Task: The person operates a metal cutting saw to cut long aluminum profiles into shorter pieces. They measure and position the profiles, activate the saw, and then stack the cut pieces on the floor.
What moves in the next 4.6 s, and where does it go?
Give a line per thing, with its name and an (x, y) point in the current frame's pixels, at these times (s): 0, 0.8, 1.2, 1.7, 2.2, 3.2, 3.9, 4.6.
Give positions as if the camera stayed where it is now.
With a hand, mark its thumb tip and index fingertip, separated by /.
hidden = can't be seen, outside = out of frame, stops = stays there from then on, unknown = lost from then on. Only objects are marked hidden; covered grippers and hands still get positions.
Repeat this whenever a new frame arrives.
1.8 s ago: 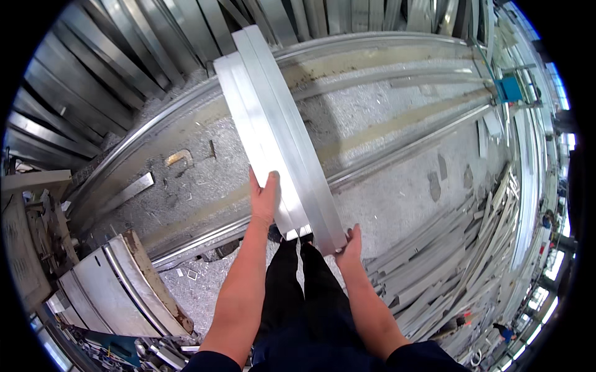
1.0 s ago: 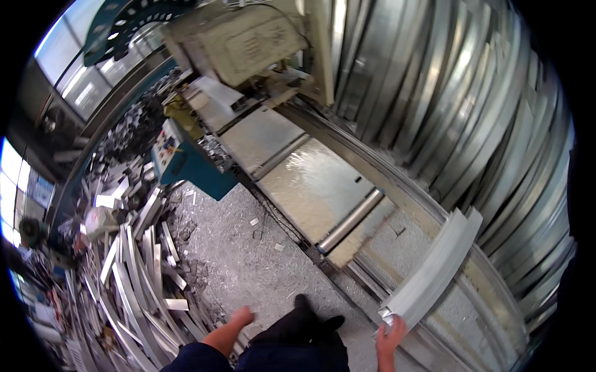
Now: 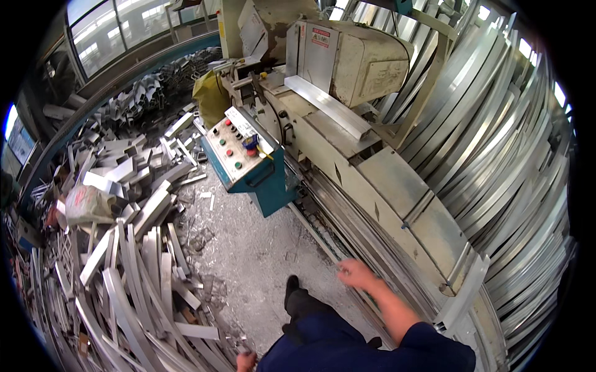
single rectangular aluminum tube: (327, 106) (327, 105) (247, 114) (138, 263) hidden hidden hidden hidden
left hand: (256, 354)/(253, 355) (231, 279)/(227, 279) (221, 215)/(222, 214) (128, 273)/(134, 264) (161, 260)/(163, 266) (187, 201)/(190, 202) (173, 178)/(172, 181) (177, 172)/(175, 175)
right hand: (338, 274)/(338, 264) (360, 136)/(368, 123) (296, 152)/(301, 137) (140, 207)/(137, 197) (201, 214)/(207, 202) (219, 174)/(228, 168) (222, 173)/(235, 175) (222, 170)/(232, 172)

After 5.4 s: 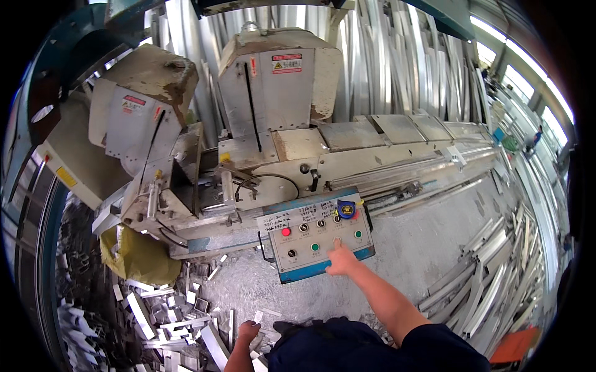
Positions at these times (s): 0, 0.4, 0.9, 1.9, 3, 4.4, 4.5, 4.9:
left hand: (261, 325)/(257, 325) (290, 347)/(290, 350) (318, 337)/(322, 343) (331, 346)/(326, 346) (324, 344)/(314, 351) (314, 341)/(307, 346) (317, 342)/(310, 348) (319, 341)/(315, 348)
right hand: (330, 270)/(332, 256) (328, 271)/(327, 256) (396, 322)/(398, 315) (406, 308)/(407, 304) (404, 309)/(405, 305) (411, 311)/(412, 307) stops

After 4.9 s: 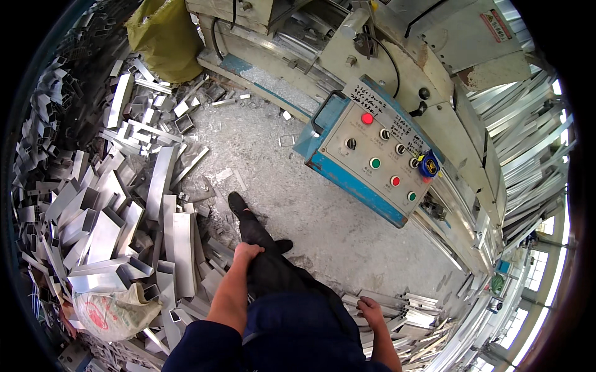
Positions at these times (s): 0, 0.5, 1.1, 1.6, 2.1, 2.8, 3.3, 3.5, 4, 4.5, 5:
right hand: (359, 303)/(360, 298) (356, 304)/(356, 299) (353, 304)/(353, 300) (346, 307)/(346, 303) (334, 310)/(334, 307) (328, 311)/(327, 312) (324, 313)/(322, 313) (323, 314)/(323, 313) (317, 321)/(316, 319) (324, 316)/(322, 316) (329, 320)/(326, 319)

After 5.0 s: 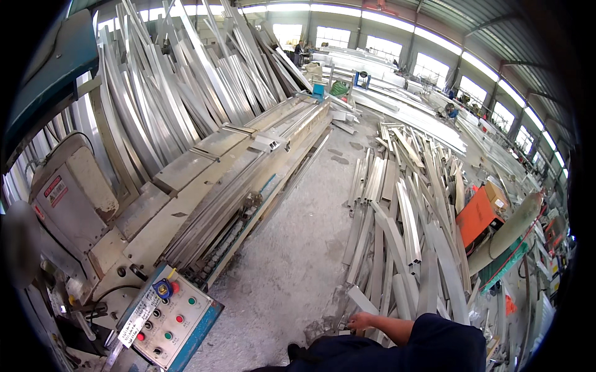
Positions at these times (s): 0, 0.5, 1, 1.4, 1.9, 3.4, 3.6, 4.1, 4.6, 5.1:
left hand: (258, 332)/(259, 335) (257, 335)/(258, 339) (256, 336)/(256, 340) (258, 366)/(258, 370) outside outside outside outside outside outside
right hand: (350, 328)/(353, 327) (351, 327)/(354, 326) (347, 327)/(351, 327) (349, 325)/(353, 325) (361, 324)/(362, 325) (235, 331)/(229, 324) (323, 322)/(321, 316) (278, 336)/(277, 332) (257, 358)/(261, 354) (278, 341)/(278, 336)

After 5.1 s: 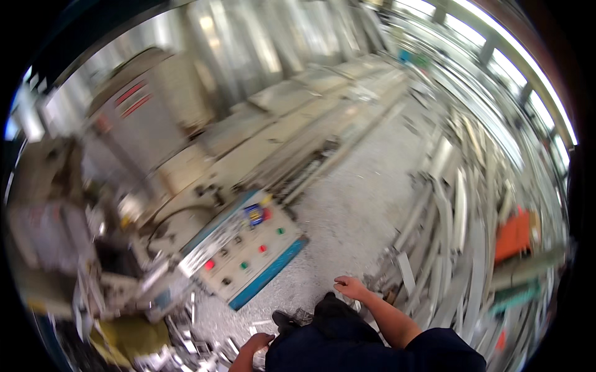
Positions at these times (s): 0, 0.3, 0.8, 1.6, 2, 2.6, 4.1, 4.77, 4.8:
left hand: (272, 346)/(272, 340) (288, 315)/(281, 318) (332, 256)/(326, 252) (256, 255)/(245, 246) (258, 254)/(250, 251) stops
right hand: (338, 287)/(338, 283) (376, 330)/(377, 333) (388, 275)/(386, 276) (298, 249)/(297, 246) (299, 253)/(299, 251) stops

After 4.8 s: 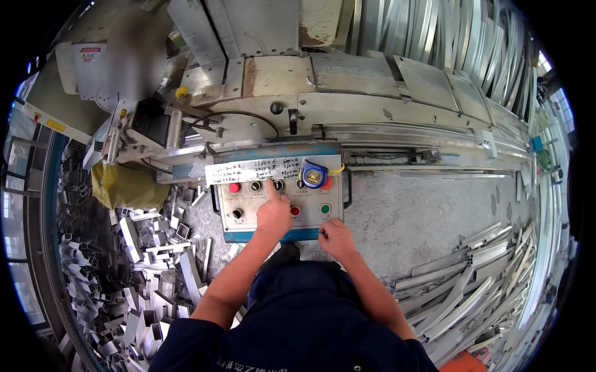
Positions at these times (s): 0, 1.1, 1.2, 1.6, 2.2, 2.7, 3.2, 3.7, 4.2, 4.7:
left hand: (285, 212)/(281, 202) (273, 204)/(270, 193) (273, 204)/(270, 194) (272, 203)/(268, 193) (277, 207)/(275, 197) (285, 213)/(280, 200) (286, 212)/(282, 201) (285, 213)/(281, 200) (285, 213)/(282, 201) (292, 215)/(288, 203)
right hand: (324, 235)/(325, 232) (308, 230)/(311, 224) (308, 229)/(311, 224) (307, 229)/(310, 224) (308, 231)/(309, 226) (322, 235)/(322, 231) stops

